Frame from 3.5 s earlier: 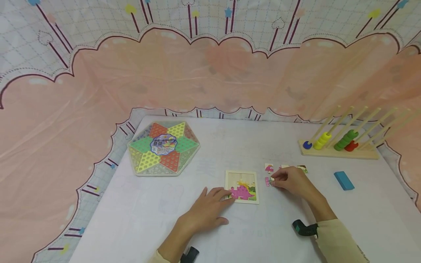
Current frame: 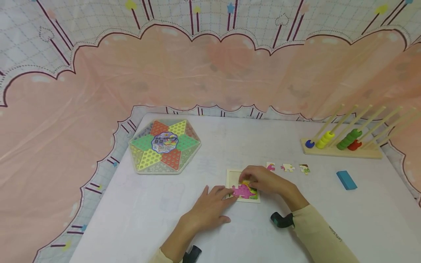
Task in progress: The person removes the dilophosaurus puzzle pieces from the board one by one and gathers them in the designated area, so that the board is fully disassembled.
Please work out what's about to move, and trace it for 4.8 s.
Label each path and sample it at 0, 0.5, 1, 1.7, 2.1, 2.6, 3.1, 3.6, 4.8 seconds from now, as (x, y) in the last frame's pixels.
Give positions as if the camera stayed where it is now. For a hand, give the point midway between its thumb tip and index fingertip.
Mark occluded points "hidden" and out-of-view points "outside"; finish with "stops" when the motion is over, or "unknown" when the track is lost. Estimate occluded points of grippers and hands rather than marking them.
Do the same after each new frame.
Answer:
yellow and pink puzzle piece: (244, 186) (245, 185) (244, 185) (245, 183) (245, 182) (250, 178) (282, 177) (296, 183) (291, 183)
right hand: (239, 185) (239, 184) (238, 184) (238, 182) (238, 180) (245, 176) (277, 174) (291, 178) (287, 180)

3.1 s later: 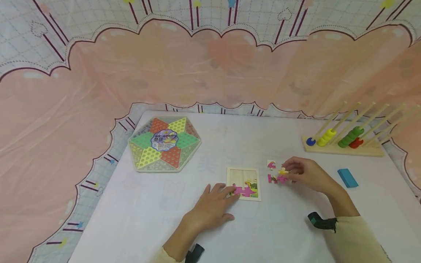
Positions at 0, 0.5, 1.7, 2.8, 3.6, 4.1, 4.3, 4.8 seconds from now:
yellow and pink puzzle piece: (283, 176) (297, 181) (292, 182) stops
right hand: (278, 173) (292, 177) (288, 178) (275, 170) (246, 183) stops

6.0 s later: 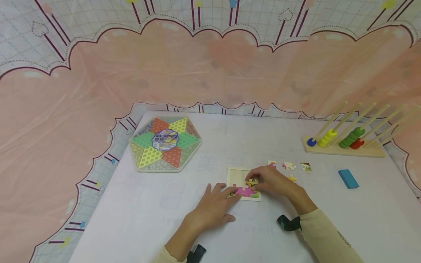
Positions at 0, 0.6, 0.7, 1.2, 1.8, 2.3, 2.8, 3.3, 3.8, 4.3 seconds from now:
yellow and green puzzle piece: (252, 183) (253, 183) (253, 183) (254, 181) (259, 174) (275, 171) (295, 172) (309, 178) (308, 182) (308, 182)
right hand: (243, 185) (245, 187) (245, 186) (245, 185) (251, 178) (269, 173) (288, 172) (302, 177) (303, 182) (304, 182)

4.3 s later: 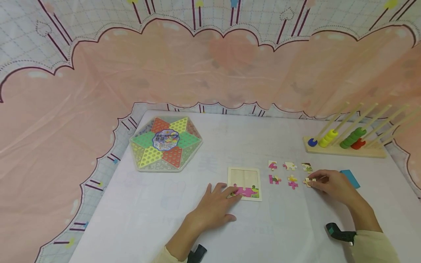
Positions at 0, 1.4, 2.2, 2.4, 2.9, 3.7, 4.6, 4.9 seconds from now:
right hand: (305, 182) (306, 181) (279, 173) (267, 176) (241, 186) (234, 188) stops

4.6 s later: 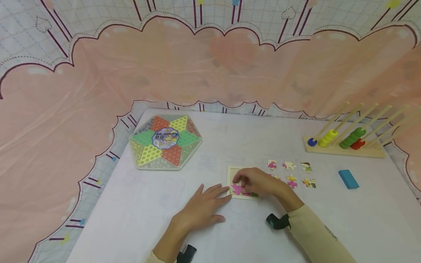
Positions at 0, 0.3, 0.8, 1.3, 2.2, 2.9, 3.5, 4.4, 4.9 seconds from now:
pink and green corner puzzle piece: (237, 189) (237, 189) (237, 189) (239, 188) (246, 181) (284, 186) (278, 195) stops
right hand: (233, 188) (233, 187) (233, 187) (233, 186) (241, 177) (277, 183) (273, 192) stops

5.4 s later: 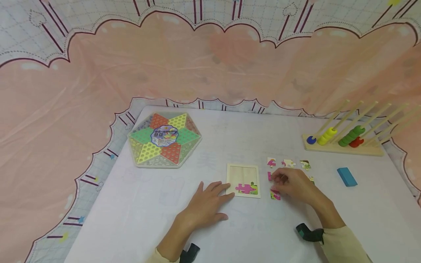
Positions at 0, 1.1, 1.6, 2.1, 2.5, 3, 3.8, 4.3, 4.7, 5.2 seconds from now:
mostly pink puzzle piece: (245, 189) (245, 189) (245, 189) (244, 188) (243, 188) (244, 188) (245, 185) (250, 183) (261, 181) (282, 179)
right hand: (267, 185) (241, 186) (239, 188) (239, 188) (238, 187) (238, 187) (239, 184) (245, 182) (256, 180) (279, 180)

